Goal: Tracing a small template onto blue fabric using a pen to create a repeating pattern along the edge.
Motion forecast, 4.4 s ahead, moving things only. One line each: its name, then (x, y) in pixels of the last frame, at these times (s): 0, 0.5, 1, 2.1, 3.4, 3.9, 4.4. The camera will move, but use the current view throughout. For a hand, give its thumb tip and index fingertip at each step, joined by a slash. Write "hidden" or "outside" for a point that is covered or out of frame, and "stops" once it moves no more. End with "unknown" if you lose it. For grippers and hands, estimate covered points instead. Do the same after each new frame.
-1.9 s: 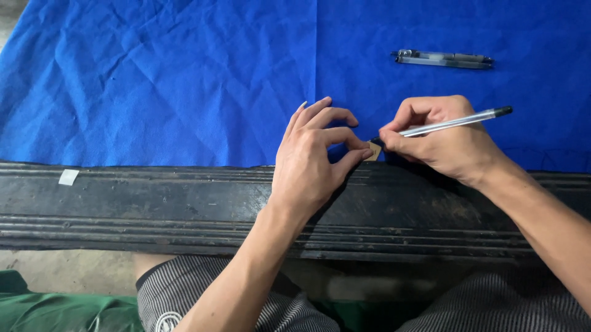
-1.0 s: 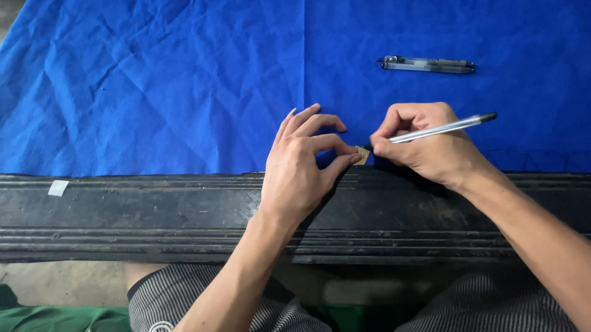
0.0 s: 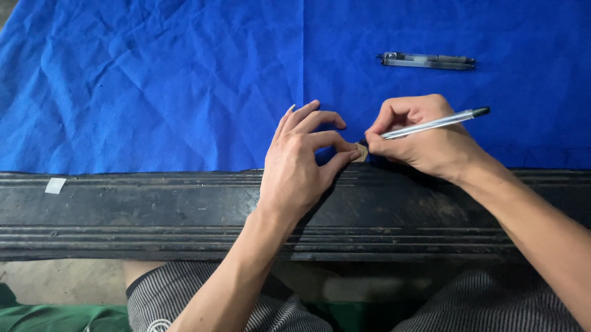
clear ballpoint pen with black ends: (426, 126) (427, 128) (441, 132) (425, 141) (432, 99) (397, 107) (398, 102)
left hand: (359, 150)/(353, 154) (359, 151)/(352, 154) (359, 151)/(353, 155) (358, 150)/(350, 156) (356, 159)/(317, 101) (356, 158)/(323, 101) (356, 154)/(322, 99)
right hand: (364, 140)/(372, 142) (365, 144)/(372, 143) (376, 147)/(385, 146) (363, 150)/(360, 139) (377, 102)/(358, 94) (352, 129)/(340, 122) (354, 135)/(346, 125)

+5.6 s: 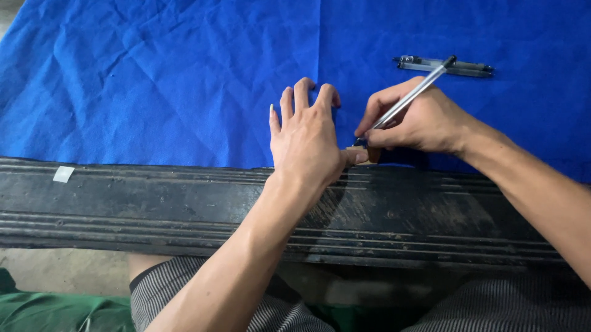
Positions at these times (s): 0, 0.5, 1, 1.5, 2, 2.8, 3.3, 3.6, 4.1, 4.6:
clear ballpoint pen with black ends: (407, 100) (397, 100) (400, 102) (412, 99) (418, 95) (412, 99) (414, 95) (410, 96) (431, 99) (432, 110)
left hand: (367, 158)/(337, 106) (367, 161)/(337, 108) (365, 159)/(335, 109) (370, 157)/(336, 110) (368, 158)/(336, 108) (366, 158)/(336, 110) (367, 158)/(336, 109) (368, 158)/(336, 110) (367, 156)/(344, 131) (368, 157)/(352, 143)
right hand: (364, 143)/(358, 137) (361, 143)/(351, 137) (363, 145)/(354, 139) (371, 138)/(367, 136) (376, 138)/(371, 134) (370, 140)/(366, 136) (377, 137)/(370, 134) (370, 140)/(365, 135) (378, 134)/(379, 129) (378, 142)/(377, 140)

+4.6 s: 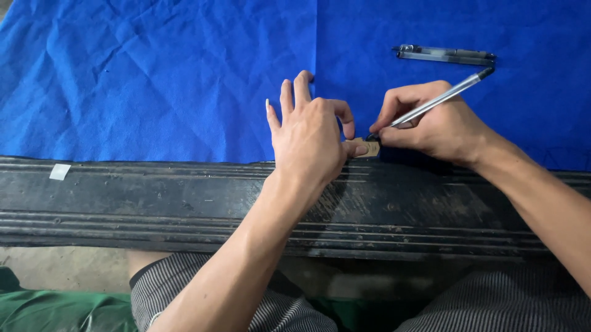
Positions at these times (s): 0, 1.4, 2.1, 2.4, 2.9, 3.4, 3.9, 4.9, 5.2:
clear ballpoint pen with black ends: (432, 103) (422, 91) (394, 76) (397, 74) (371, 74) (368, 73) (369, 73) (413, 82) (414, 78)
right hand: (378, 136)/(377, 134) (377, 134)/(373, 131) (374, 129)/(372, 130) (373, 124)/(377, 125) (371, 125)/(364, 136) (369, 126)/(364, 136) (372, 125)/(370, 133) (375, 124)/(372, 126) (378, 126)/(374, 127)

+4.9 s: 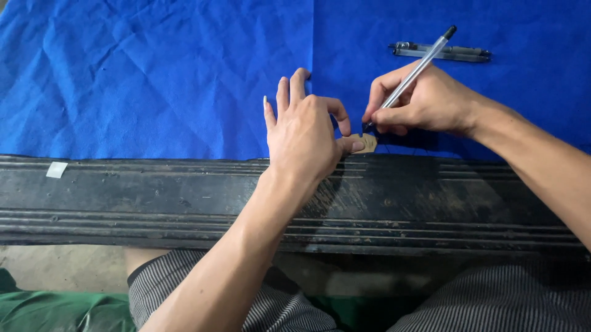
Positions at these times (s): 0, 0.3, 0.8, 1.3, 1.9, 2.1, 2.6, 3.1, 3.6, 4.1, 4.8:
clear ballpoint pen with black ends: (410, 78) (410, 74) (418, 75) (443, 148) (443, 157) (443, 157) (441, 156) (440, 158) (438, 159) (417, 159) (372, 177)
small brown cardboard template: (365, 144) (364, 145) (364, 144) (366, 144) (366, 143) (366, 143) (366, 144) (366, 144) (362, 145) (352, 143) (349, 137)
left hand: (366, 148)/(347, 133) (365, 147)/(347, 133) (362, 148)/(347, 133) (367, 146)/(349, 132) (369, 143)/(351, 132) (370, 142)/(351, 133) (366, 143)/(350, 131) (366, 145)/(350, 131) (353, 109)/(369, 87) (357, 140)/(370, 74) (362, 143)/(366, 77)
right hand: (372, 121)/(369, 122) (375, 122)/(372, 123) (377, 117)/(372, 118) (376, 152)/(378, 134) (375, 152)/(383, 133) (375, 153)/(382, 136) (375, 154)/(385, 141) (377, 154)/(385, 143) (376, 155)/(385, 145) (369, 144)/(374, 133) (353, 151)/(358, 165)

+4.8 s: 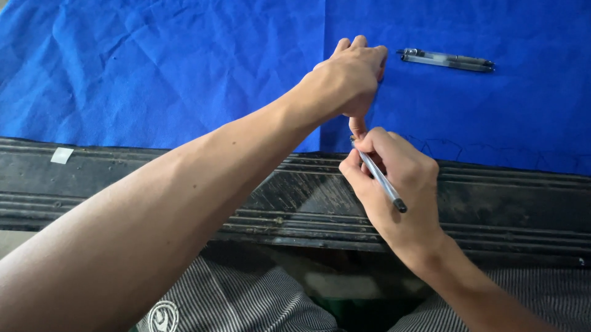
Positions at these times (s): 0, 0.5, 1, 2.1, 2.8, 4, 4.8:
clear ballpoint pen with black ends: (379, 175) (358, 182) (360, 183) (365, 191) (365, 192) (476, 120) (424, 106)
small brown cardboard template: (354, 139) hidden hidden hidden hidden (343, 95) (332, 108)
left hand: (366, 145)/(373, 81) (364, 135)/(377, 79) (362, 132)/(373, 82) (361, 140)/(372, 89) (361, 144)/(373, 89) (341, 92)/(352, 84) (337, 106)/(343, 98)
right hand: (360, 150)/(367, 163) (357, 153)/(358, 162) (353, 148)/(350, 145) (357, 150)/(359, 165) (358, 149)/(357, 160) (414, 115)/(411, 110) (367, 133)/(365, 131)

